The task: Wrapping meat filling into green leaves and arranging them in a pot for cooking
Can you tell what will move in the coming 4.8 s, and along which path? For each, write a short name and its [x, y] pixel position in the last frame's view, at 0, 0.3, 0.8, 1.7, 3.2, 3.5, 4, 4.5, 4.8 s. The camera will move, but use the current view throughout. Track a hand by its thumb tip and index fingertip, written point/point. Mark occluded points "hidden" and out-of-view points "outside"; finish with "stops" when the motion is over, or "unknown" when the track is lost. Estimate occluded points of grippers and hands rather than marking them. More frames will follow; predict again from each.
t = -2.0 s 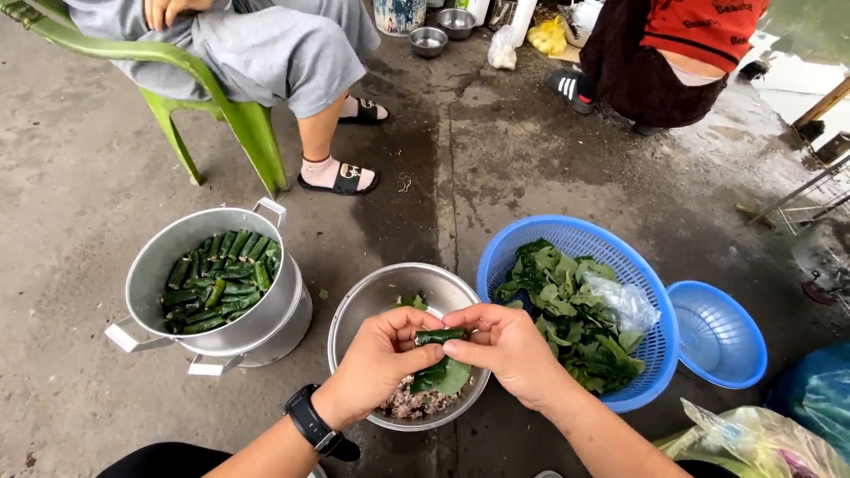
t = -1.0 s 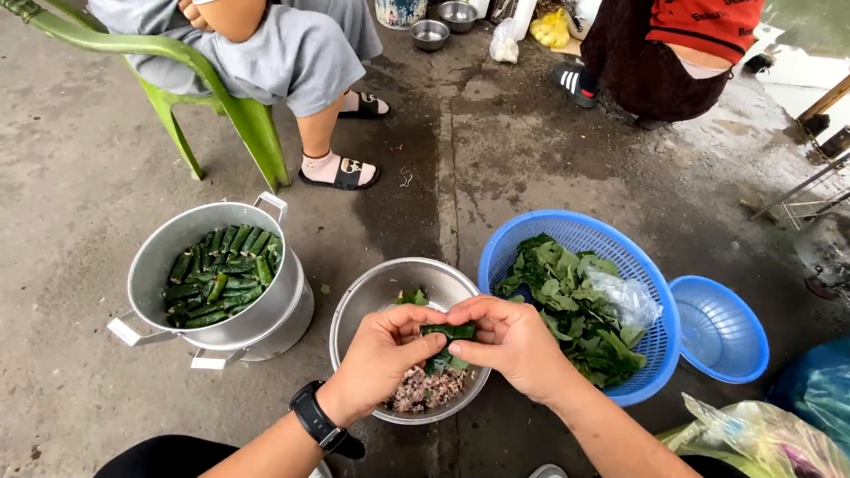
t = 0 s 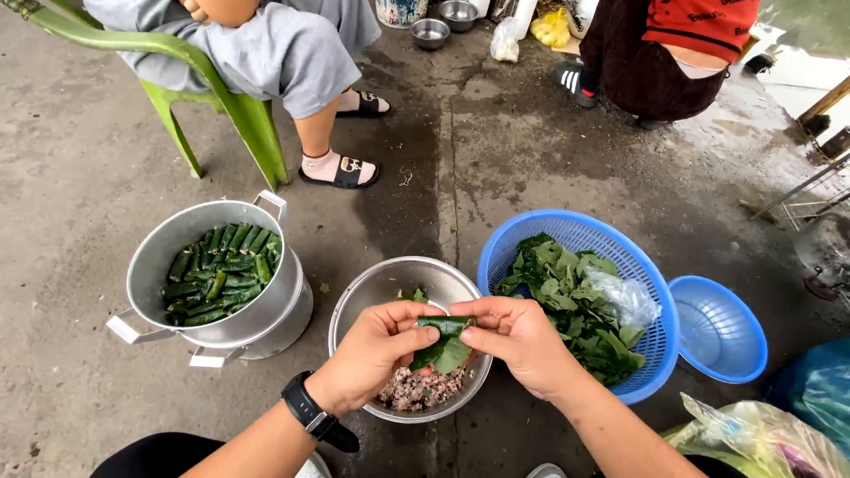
right hand: [461, 334]/[448, 311] [466, 325]/[470, 310] [469, 321]/[466, 314] [454, 343]/[451, 329] [454, 339]/[452, 319] [452, 343]/[452, 328] [457, 339]/[452, 306] [455, 335]/[453, 320] [455, 332]/[449, 322]

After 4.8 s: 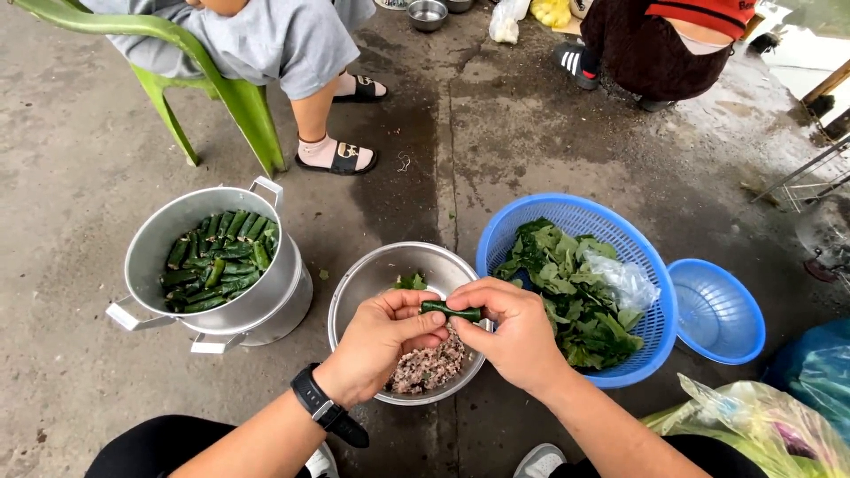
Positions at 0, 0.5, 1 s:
left hand: [439, 317]/[441, 300] [427, 308]/[426, 289] [432, 309]/[427, 292]

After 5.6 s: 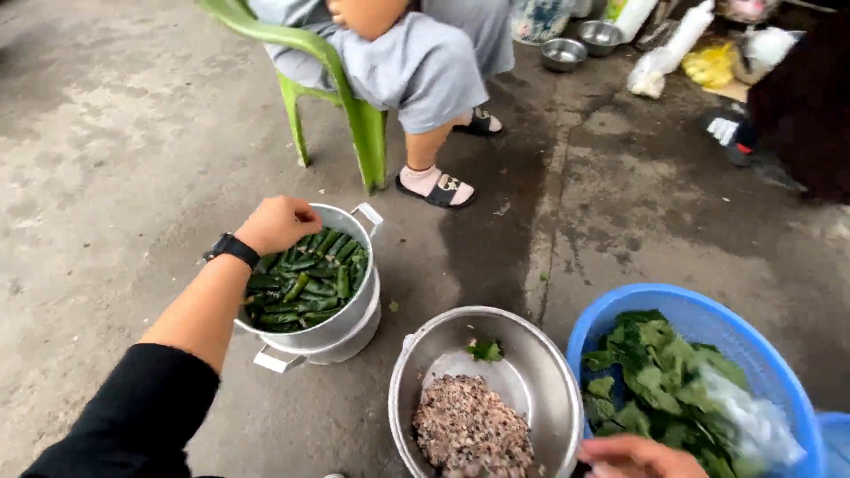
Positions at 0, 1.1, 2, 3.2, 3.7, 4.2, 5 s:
green wrapping leaf: hidden hidden hidden hidden [631, 382] [628, 347] [545, 425]
left hand: [318, 226]/[316, 228] [479, 433]/[469, 424] [421, 436]/[420, 418] [428, 441]/[426, 420] [440, 443]/[439, 419] [585, 426]/[582, 377] [517, 421]/[514, 434]
right hand: [593, 471]/[582, 446] [693, 405]/[715, 408] [598, 389]/[602, 395] [637, 410]/[635, 401] [635, 375]/[642, 377] [628, 328]/[645, 349] [558, 441]/[569, 440]

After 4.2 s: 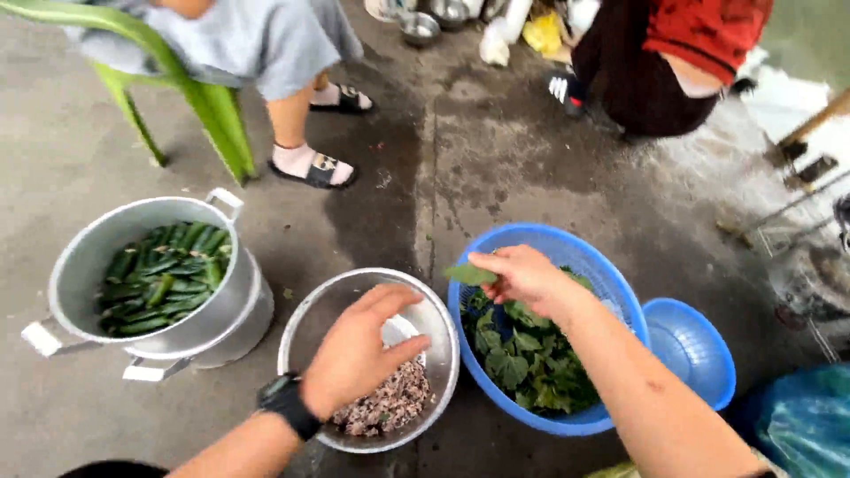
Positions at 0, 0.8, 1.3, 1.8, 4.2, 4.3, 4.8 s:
green wrapping leaf: [470, 275] [405, 351] [427, 377] [425, 431] hidden hidden [436, 388]
left hand: [428, 340]/[425, 302] [377, 352]/[376, 364] [407, 394]/[403, 400] [421, 399]/[424, 401] [488, 351]/[480, 362] [497, 385]/[493, 360] [414, 376]/[397, 356]
right hand: [467, 259]/[483, 273] [420, 363]/[428, 360] [423, 361]/[430, 334] [412, 425]/[428, 331] [556, 366]/[577, 352] [552, 371]/[560, 360] [451, 374]/[444, 359]

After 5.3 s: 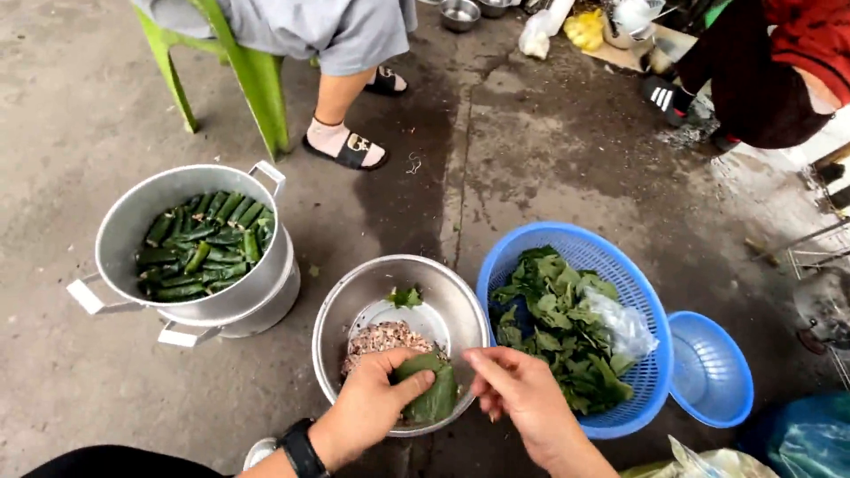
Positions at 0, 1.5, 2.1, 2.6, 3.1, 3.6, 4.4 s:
green wrapping leaf: [428, 388] [436, 433] [439, 456] [398, 339] [333, 268] [329, 274] [330, 284]
left hand: [434, 377]/[442, 372] [445, 419]/[436, 409] [448, 438]/[442, 429] [395, 325]/[398, 320] [326, 253]/[323, 252] [322, 257]/[323, 248] [320, 266]/[325, 259]
right hand: [469, 360]/[458, 358] [449, 403]/[448, 365] [436, 420]/[442, 409] [462, 370]/[458, 373] [413, 393]/[412, 383] [377, 401]/[371, 404] [391, 390]/[382, 382]

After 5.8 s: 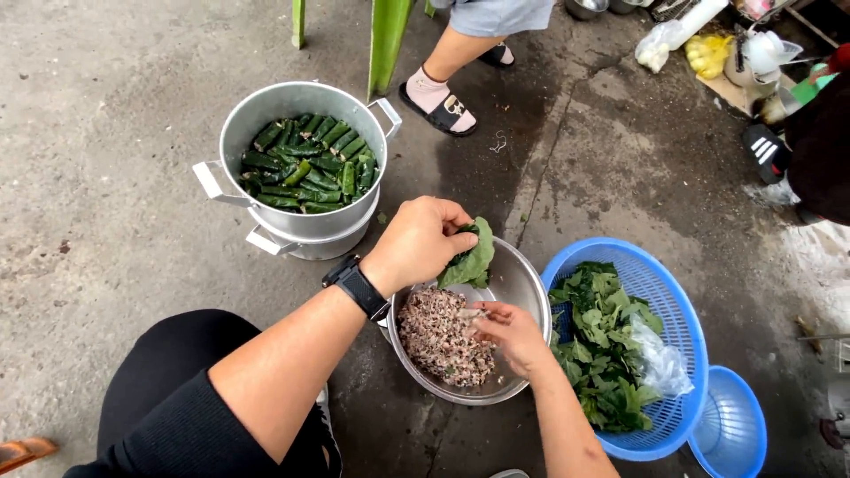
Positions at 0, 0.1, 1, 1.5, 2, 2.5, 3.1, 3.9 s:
green wrapping leaf: [469, 255] [469, 258] [476, 270] [493, 321] [505, 338] [509, 333] [507, 328] [508, 339]
pinch of meat filling: [471, 316] [472, 342] [509, 321] [530, 303] [534, 323] [523, 311] [521, 300] [525, 316]
left hand: [469, 237]/[469, 230] [469, 238]/[470, 232] [481, 257]/[482, 248] [506, 301]/[504, 299] [530, 319]/[519, 314] [531, 311]/[523, 299] [529, 303]/[526, 291] [526, 311]/[520, 299]
right hand: [469, 325]/[473, 307] [472, 342]/[476, 327] [508, 322]/[518, 302] [526, 317]/[543, 290] [517, 333]/[527, 301] [535, 322]/[547, 296] [527, 319]/[550, 289] [519, 332]/[533, 300]

